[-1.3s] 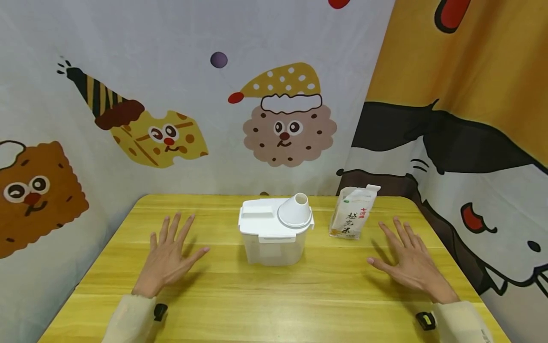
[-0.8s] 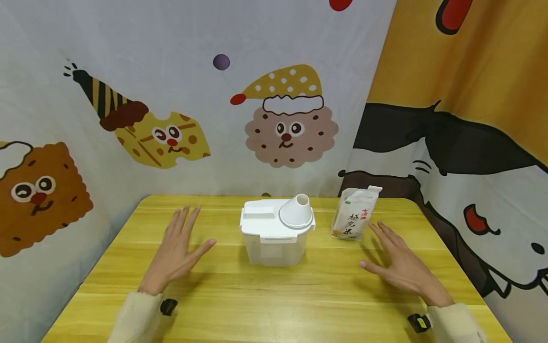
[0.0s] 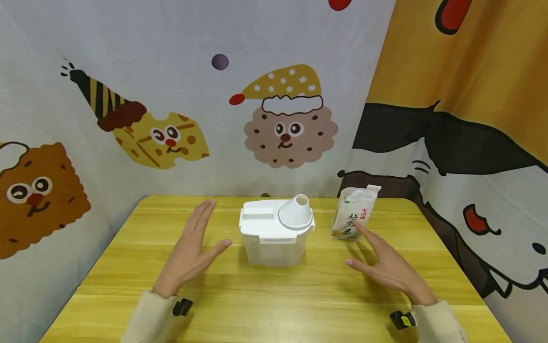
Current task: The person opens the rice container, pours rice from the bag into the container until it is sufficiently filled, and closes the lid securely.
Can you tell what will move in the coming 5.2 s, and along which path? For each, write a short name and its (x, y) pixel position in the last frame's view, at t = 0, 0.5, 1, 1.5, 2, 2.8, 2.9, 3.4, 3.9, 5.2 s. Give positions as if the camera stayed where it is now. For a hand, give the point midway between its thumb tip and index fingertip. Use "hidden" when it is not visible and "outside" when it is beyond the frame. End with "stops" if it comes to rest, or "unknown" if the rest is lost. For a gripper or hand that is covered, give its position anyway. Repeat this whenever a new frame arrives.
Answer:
left hand: (223, 223) (233, 225) (251, 232) (265, 239) (275, 245) (280, 244) (279, 243) (276, 239) (277, 239) (282, 239)
right hand: (354, 242) (347, 242) (328, 238) (313, 231) (302, 229) unknown

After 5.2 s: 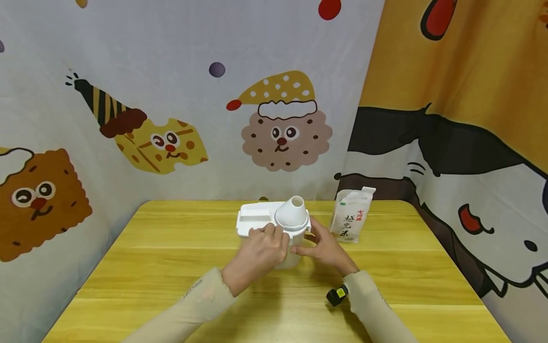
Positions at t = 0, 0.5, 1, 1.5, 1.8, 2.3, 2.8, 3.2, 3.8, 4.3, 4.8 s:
left hand: (277, 239) (274, 239) (274, 246) (276, 248) (274, 245) (255, 222) (249, 213) (250, 215) (253, 221) (253, 223) (248, 217)

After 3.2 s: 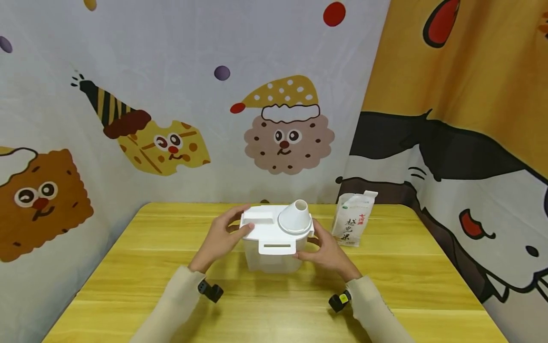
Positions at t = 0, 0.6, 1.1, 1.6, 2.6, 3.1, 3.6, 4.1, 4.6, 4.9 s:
left hand: (253, 217) (256, 223) (256, 225) (250, 219) (253, 227) (255, 231) (257, 231) (258, 235) (258, 239) (260, 240)

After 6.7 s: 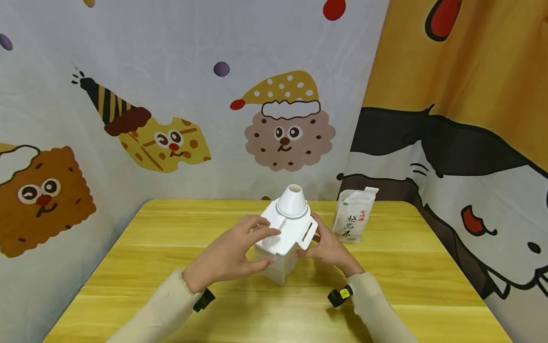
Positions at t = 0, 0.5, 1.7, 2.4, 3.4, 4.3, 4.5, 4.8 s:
left hand: (277, 248) (279, 252) (276, 253) (278, 252) (273, 228) (266, 220) (267, 221) (269, 226)

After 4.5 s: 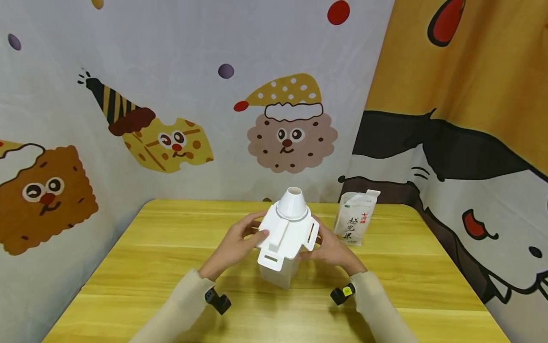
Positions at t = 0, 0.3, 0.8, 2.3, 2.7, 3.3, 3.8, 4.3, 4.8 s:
left hand: (270, 222) (272, 227) (272, 227) (271, 218) (270, 220) (266, 212) (267, 211) (266, 216) (264, 221)
right hand: (299, 235) (300, 237) (303, 238) (303, 245) (302, 246) (305, 248) (304, 247) (308, 243) (315, 238)

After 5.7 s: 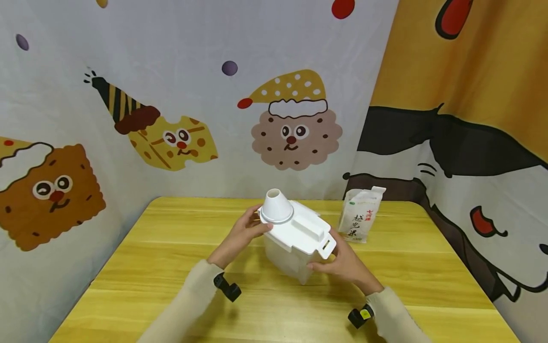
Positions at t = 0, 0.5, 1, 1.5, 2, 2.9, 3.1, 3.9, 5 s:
left hand: (270, 215) (270, 217) (269, 219) (270, 218) (276, 221) (299, 246) (297, 245) (294, 239) (295, 240)

